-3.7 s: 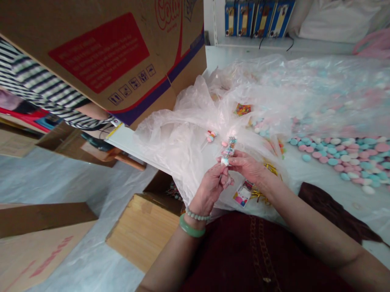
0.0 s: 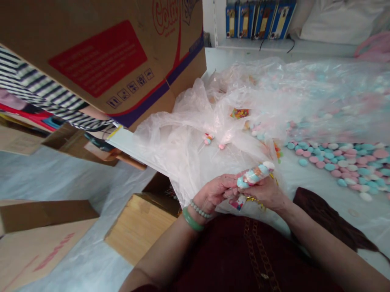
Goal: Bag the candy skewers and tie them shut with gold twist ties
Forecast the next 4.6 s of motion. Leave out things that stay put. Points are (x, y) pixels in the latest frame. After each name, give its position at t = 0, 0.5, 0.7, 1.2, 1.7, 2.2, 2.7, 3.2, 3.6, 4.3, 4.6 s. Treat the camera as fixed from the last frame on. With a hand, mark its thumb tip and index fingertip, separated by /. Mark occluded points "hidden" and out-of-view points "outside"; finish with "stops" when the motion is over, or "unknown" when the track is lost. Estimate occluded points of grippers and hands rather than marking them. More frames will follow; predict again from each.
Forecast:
bagged pastel candy skewer: (255, 175) (225, 154) (220, 147) (219, 171) (195, 202) (150, 195) hidden hidden hidden hidden hidden
gold twist tie: (240, 191) (234, 177) (232, 171) (226, 159) (205, 199) (138, 192) hidden hidden hidden hidden hidden
pastel marshmallow and gummy skewer: (222, 144) (222, 144) (222, 144) (222, 144) (222, 144) (222, 144) (222, 144) (226, 147) (238, 152) (241, 159) (247, 154)
clear printed candy bag: (239, 200) (239, 200) (239, 200) (239, 200) (239, 200) (239, 200) (239, 200) (239, 200) (239, 200) (240, 190) (226, 172)
left hand: (243, 186)/(240, 192) (222, 165)/(225, 167) (220, 157)/(222, 155) (221, 176)/(227, 177) (195, 214)/(193, 212) (151, 200)/(153, 197) (224, 168)/(224, 170) (224, 167)/(225, 171) (236, 179)/(235, 181) (237, 187)/(233, 194) (225, 175)/(227, 179)
right hand: (238, 189)/(238, 188) (233, 165)/(233, 171) (217, 154)/(226, 159) (227, 167)/(230, 171) (208, 200)/(211, 203) (225, 167)/(225, 168) (253, 151)/(252, 143) (228, 163)/(227, 169) (248, 162)/(251, 170) (254, 172)/(254, 173) (245, 171)/(245, 173)

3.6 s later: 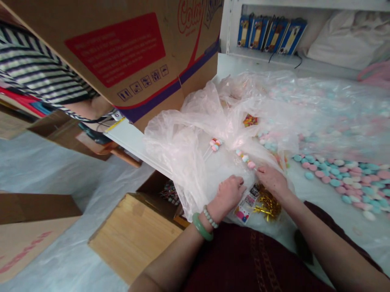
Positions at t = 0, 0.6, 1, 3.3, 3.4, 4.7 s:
pastel marshmallow and gummy skewer: (246, 159) (249, 166) (256, 162) (241, 153) (245, 153) (230, 158)
clear printed candy bag: (248, 204) (251, 199) (242, 180) (232, 168) (235, 169) (235, 168)
left hand: (244, 187)/(243, 189) (244, 195)/(239, 202) (235, 182)/(236, 187) (229, 161)/(230, 166) (237, 165)/(236, 169) (237, 166)/(239, 169)
right hand: (257, 170)/(259, 178) (263, 182)/(264, 183) (256, 180)/(255, 181) (241, 171)/(242, 174) (242, 169)/(242, 173) (240, 168)/(244, 177)

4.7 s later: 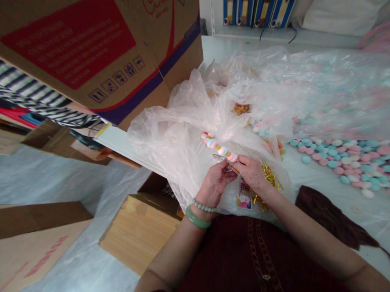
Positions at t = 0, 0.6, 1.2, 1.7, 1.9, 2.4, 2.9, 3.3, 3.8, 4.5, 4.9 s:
pastel marshmallow and gummy skewer: (222, 151) (237, 155) (221, 151) (218, 163) (228, 157) (227, 143) (243, 141) (232, 162) (233, 164) (233, 163) (231, 168)
clear printed candy bag: (223, 162) (209, 155) (210, 157) (218, 159) (212, 157) (218, 157) (212, 156) (204, 154) (200, 151) (203, 154) (207, 153)
left hand: (229, 158)/(231, 161) (209, 154)/(211, 153) (218, 154)/(221, 154) (216, 156)/(222, 156) (215, 153)/(219, 154) (220, 153)/(224, 154) (212, 154)/(214, 155) (205, 151)/(207, 151) (201, 148)/(203, 150) (204, 151)/(207, 152) (208, 149)/(210, 152)
right hand: (231, 161)/(236, 169) (246, 172)/(242, 178) (225, 167)/(224, 157) (227, 172)/(225, 176) (234, 169)/(232, 172) (229, 162)/(229, 158) (249, 158)/(245, 164) (245, 177)/(239, 179) (249, 178)/(243, 176) (250, 177)/(245, 174) (251, 180)/(247, 175)

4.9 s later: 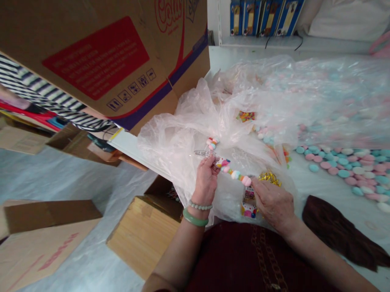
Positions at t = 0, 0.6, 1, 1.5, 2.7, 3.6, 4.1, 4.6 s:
pastel marshmallow and gummy skewer: (235, 174) (247, 157) (226, 158) (236, 153) (242, 174) (243, 172) (241, 173) (238, 169)
clear printed candy bag: (212, 158) (214, 160) (227, 169) (228, 166) (216, 160) (222, 159) (225, 154) (224, 155)
left hand: (213, 154)/(215, 158) (214, 158)/(216, 160) (235, 166)/(234, 164) (236, 164)/(238, 164) (223, 157)/(222, 158) (229, 160)/(228, 162) (234, 160)/(236, 165) (233, 160)/(236, 164)
right hand: (255, 187)/(251, 181) (246, 180)/(244, 179) (233, 173)/(231, 176) (239, 171)/(236, 174) (256, 187)/(247, 185) (254, 185)/(252, 190) (250, 185)/(250, 193) (250, 181)/(248, 186)

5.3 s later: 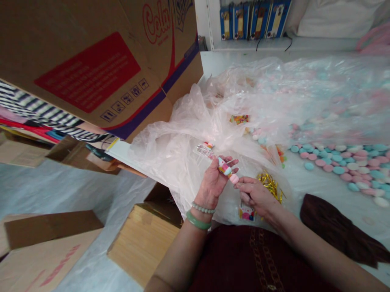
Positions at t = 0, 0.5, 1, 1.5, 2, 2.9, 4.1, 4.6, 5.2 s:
left hand: (217, 154)/(224, 160) (222, 158)/(227, 165) (214, 154)/(219, 154) (211, 151)/(216, 156) (215, 156)/(223, 161) (222, 154)/(228, 160) (223, 158)/(225, 164) (224, 158)/(224, 156) (228, 162)/(230, 162)
right hand: (236, 184)/(238, 188) (236, 186)/(238, 191) (236, 178)/(237, 186) (237, 183)/(235, 187) (238, 183)/(229, 171) (240, 181)/(232, 170) (236, 183)/(243, 186) (236, 178)/(237, 178) (240, 178)/(236, 182)

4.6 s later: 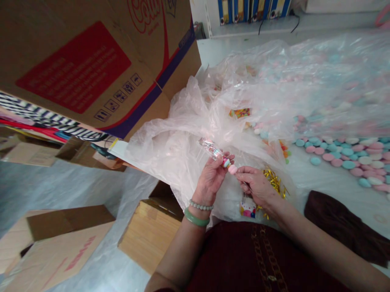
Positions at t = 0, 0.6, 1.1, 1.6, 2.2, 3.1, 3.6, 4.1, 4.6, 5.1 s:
clear printed candy bag: (215, 152) (216, 151) (215, 154) (215, 152) (211, 149) (212, 154) (205, 156) (209, 154) (209, 153) (213, 156)
left hand: (223, 156)/(223, 153) (228, 160)/(230, 159) (215, 151)/(219, 155) (214, 150)/(220, 151) (220, 153)/(216, 147) (222, 155)/(221, 156) (209, 151)/(211, 150) (212, 149)/(215, 152) (216, 151)/(220, 156) (222, 155)/(226, 163)
right hand: (236, 176)/(237, 176) (240, 175)/(237, 179) (234, 180)/(234, 183) (234, 175)/(233, 178) (234, 174)/(235, 179) (236, 175)/(235, 180) (233, 177)/(232, 184) (232, 182)/(233, 184) (237, 179)/(237, 184) (232, 184)/(234, 191)

